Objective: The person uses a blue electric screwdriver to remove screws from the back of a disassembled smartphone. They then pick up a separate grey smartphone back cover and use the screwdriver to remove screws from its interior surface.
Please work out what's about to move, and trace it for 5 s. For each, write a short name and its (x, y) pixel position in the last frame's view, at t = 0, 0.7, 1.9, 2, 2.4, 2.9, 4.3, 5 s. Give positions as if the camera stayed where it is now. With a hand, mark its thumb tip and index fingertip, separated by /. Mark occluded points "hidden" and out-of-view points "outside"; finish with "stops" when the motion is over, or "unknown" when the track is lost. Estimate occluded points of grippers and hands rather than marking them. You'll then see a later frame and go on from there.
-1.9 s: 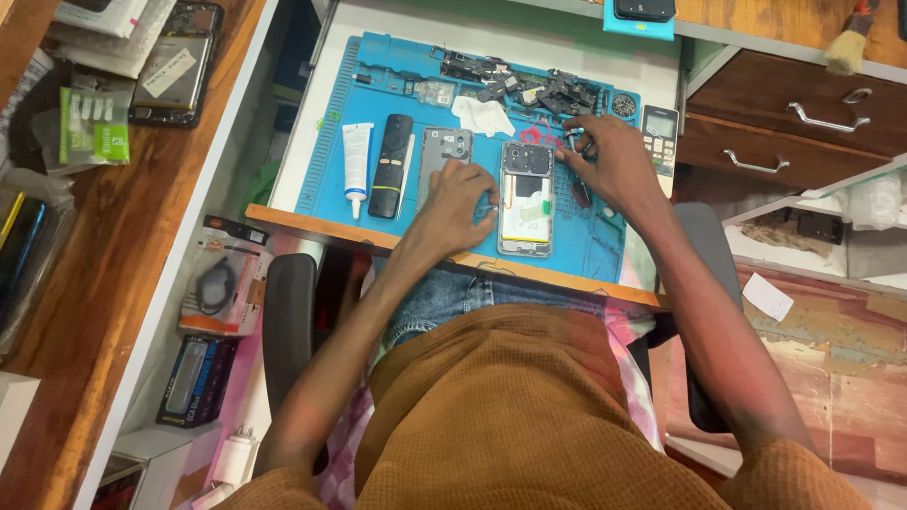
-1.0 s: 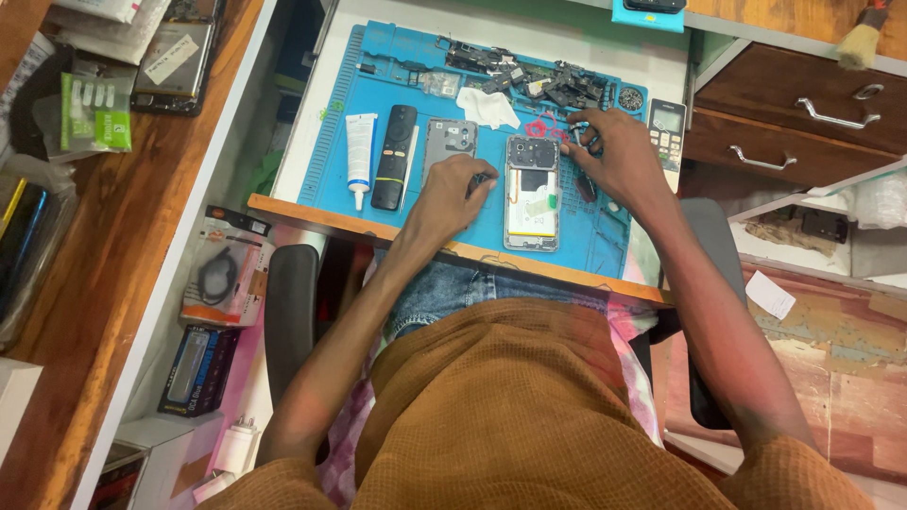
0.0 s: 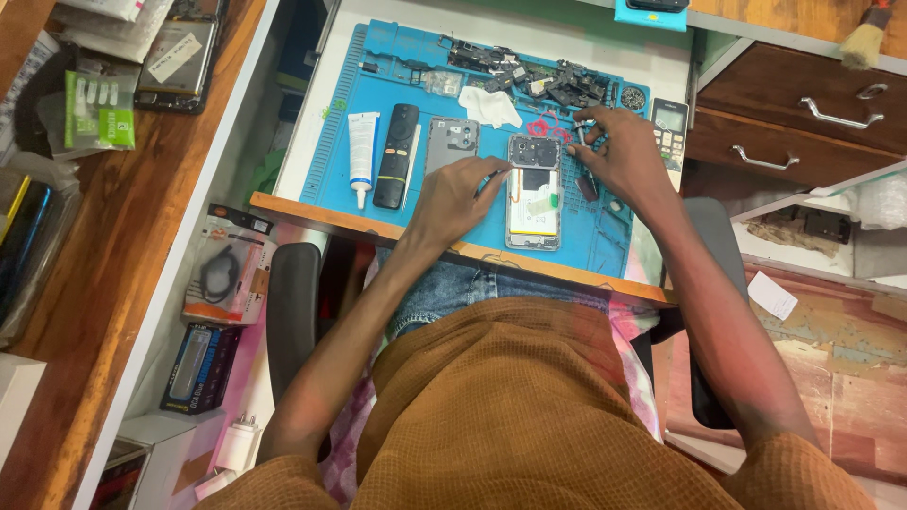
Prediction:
disassembled smartphone with exposed battery: (533, 191) (533, 191) (533, 191) (533, 191) (533, 191) (533, 191) (533, 191) (510, 198)
blue electric screwdriver: hidden hidden hidden hidden hidden hidden (718, 162) (605, 199)
left hand: (505, 177)/(506, 167) (507, 185)/(506, 178) (504, 184)/(506, 178) (501, 181)/(501, 177) (490, 180)/(491, 173) (486, 183)/(485, 174) (479, 174)/(479, 167) (529, 199)/(502, 137)
right hand: (571, 153)/(575, 116) (569, 152)/(573, 119) (901, 167)/(880, 144) (845, 215)/(822, 193) (637, 276)/(614, 263) (614, 286)/(597, 270) (650, 169)/(683, 134) (592, 257)/(626, 161)

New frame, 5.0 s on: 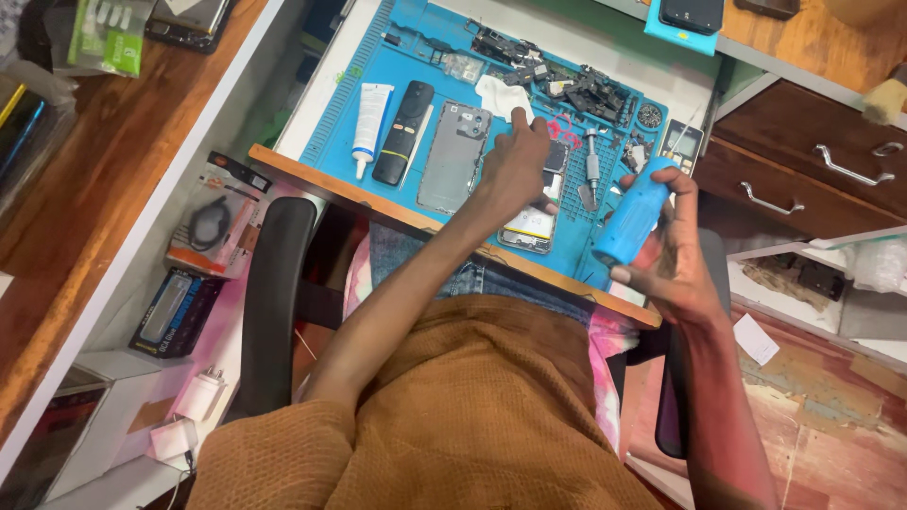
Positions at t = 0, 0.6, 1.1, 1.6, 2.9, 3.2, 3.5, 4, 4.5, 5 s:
disassembled smartphone with exposed battery: (534, 198) (569, 196) (504, 166) (423, 176) (417, 177) (415, 177) (420, 179) (422, 182) (431, 186) (444, 189)
blue electric screwdriver: (635, 213) (708, 206) (679, 229) (500, 352) (523, 338) (516, 335) (515, 331) (513, 329) (514, 328) (527, 317)
left hand: (552, 202)/(536, 136) (588, 229)/(567, 118) (524, 170)/(509, 109) (433, 167)/(446, 103) (422, 150)/(429, 102) (423, 160)/(428, 104) (432, 165)/(439, 107) (434, 164)/(439, 108) (451, 173)/(448, 113) (473, 197)/(464, 124)
right hand: (613, 268)/(662, 177) (693, 208)/(776, 154) (691, 216)/(656, 187) (497, 315)/(465, 319) (514, 312)/(490, 304) (510, 309)/(486, 298) (509, 307)/(487, 295) (507, 305)/(486, 290) (508, 308)/(491, 289) (517, 299)/(502, 273)

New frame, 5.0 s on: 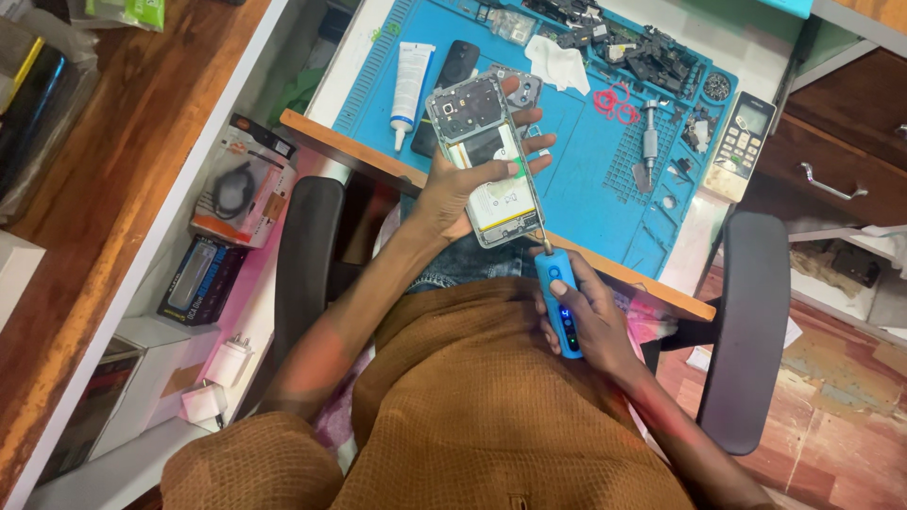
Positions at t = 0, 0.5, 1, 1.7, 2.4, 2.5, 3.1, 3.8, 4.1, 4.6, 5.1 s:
disassembled smartphone with exposed battery: (483, 160) (483, 162) (479, 158) (468, 153) (454, 159) (451, 153) (466, 207) (464, 205) (467, 204) (464, 177) (473, 188)
blue electric screwdriver: (561, 303) (555, 302) (555, 302) (556, 309) (562, 312) (567, 312) (550, 327) (541, 337) (546, 331) (609, 297) (602, 300)
left hand: (517, 171)/(510, 87) (525, 176)/(515, 94) (512, 172)/(509, 92) (501, 162)/(482, 83) (497, 152)/(432, 92) (496, 144)/(421, 91) (505, 161)/(437, 138) (502, 159)/(437, 139) (502, 167)/(436, 136) (499, 170)/(436, 92) (514, 183)/(485, 100)
right hand: (553, 283)/(536, 254) (549, 283)/(534, 255) (548, 283)/(534, 255) (548, 286)/(538, 260) (563, 283)/(554, 250) (570, 292)/(556, 252) (555, 304)/(534, 270) (547, 310)/(528, 277) (553, 303)/(532, 268) (604, 280)/(601, 232) (583, 314)/(583, 258)

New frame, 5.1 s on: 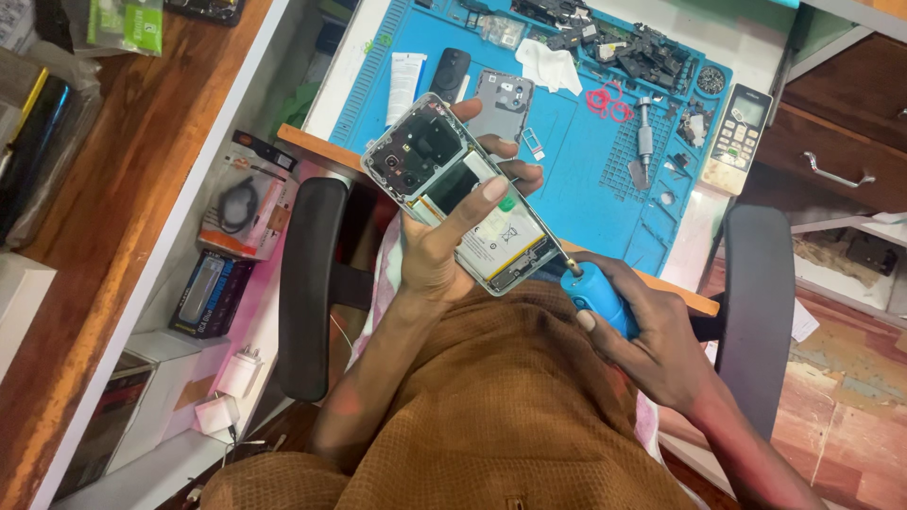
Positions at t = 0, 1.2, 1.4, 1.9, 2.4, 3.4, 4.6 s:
disassembled smartphone with exposed battery: (462, 194) (461, 195) (462, 197) (465, 198) (467, 199) (477, 207) (480, 213)
blue electric screwdriver: (598, 300) (591, 294) (590, 293) (583, 292) (580, 291) (582, 288) (590, 289)
left hand: (501, 188)/(470, 107) (508, 199)/(471, 115) (511, 201)/(473, 114) (512, 205)/(475, 116) (512, 204)/(476, 120) (523, 216)/(501, 135) (516, 234)/(507, 137)
right hand: (579, 314)/(578, 259) (575, 309)/(582, 254) (574, 308)/(583, 253) (567, 305)/(576, 253) (560, 303)/(568, 255) (562, 300)/(572, 249) (576, 302)/(574, 255)

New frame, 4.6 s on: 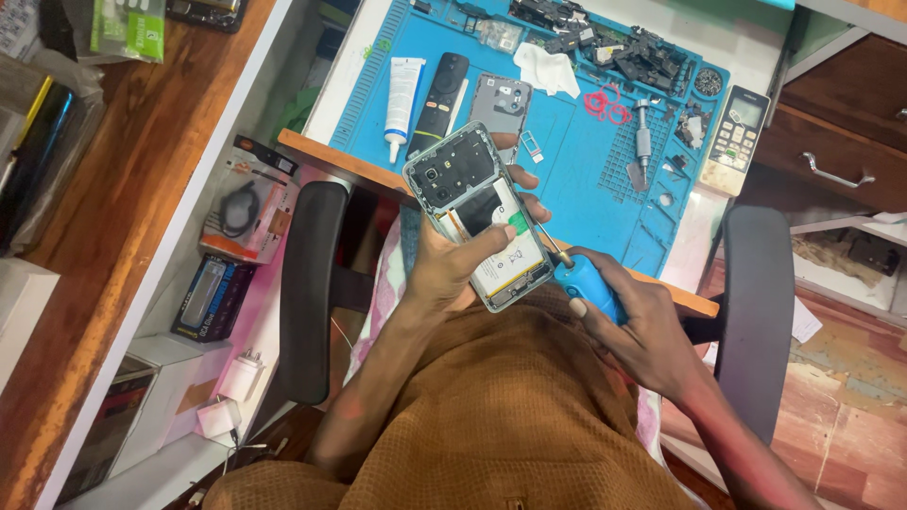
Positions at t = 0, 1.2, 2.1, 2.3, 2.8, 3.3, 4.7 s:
disassembled smartphone with exposed battery: (479, 215) (487, 222) (493, 225) (487, 222) (498, 232) (497, 232) (509, 240)
left hand: (515, 235)/(505, 140) (521, 241)/(520, 152) (527, 246)/(526, 156) (526, 238)/(521, 151) (542, 234)/(539, 164) (537, 231)/(533, 164) (551, 236)/(547, 174)

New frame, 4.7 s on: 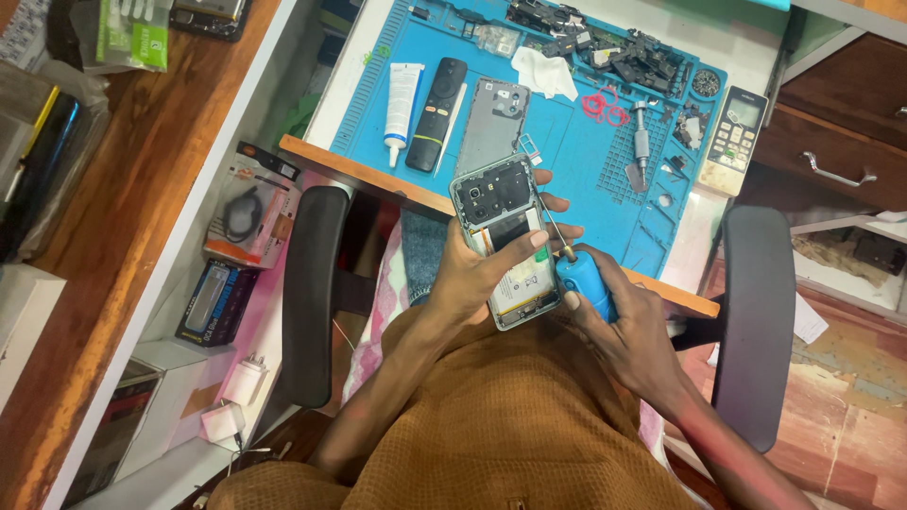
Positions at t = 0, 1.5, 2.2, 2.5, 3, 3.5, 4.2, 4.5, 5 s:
disassembled smartphone with exposed battery: (506, 242) (520, 254) (517, 256) (518, 260) (509, 268) (520, 311) (505, 280) (504, 278) (511, 285)
blue electric screwdriver: (584, 286) (597, 270) (613, 269) (608, 272) (632, 264) (665, 253) (637, 277) stops
left hand: (547, 237)/(542, 177) (556, 253)/(560, 192) (554, 252)/(557, 196) (557, 260)/(562, 198) (544, 269)/(557, 207) (544, 336)/(587, 202) (538, 287)/(565, 199) (537, 284)/(561, 196) (543, 297)/(568, 206)
right hand: (566, 292)/(571, 252) (576, 279)/(589, 232) (593, 281)/(604, 231) (592, 286)/(603, 231) (615, 280)/(627, 224) (643, 265)/(654, 214) (619, 294)/(624, 235) stops

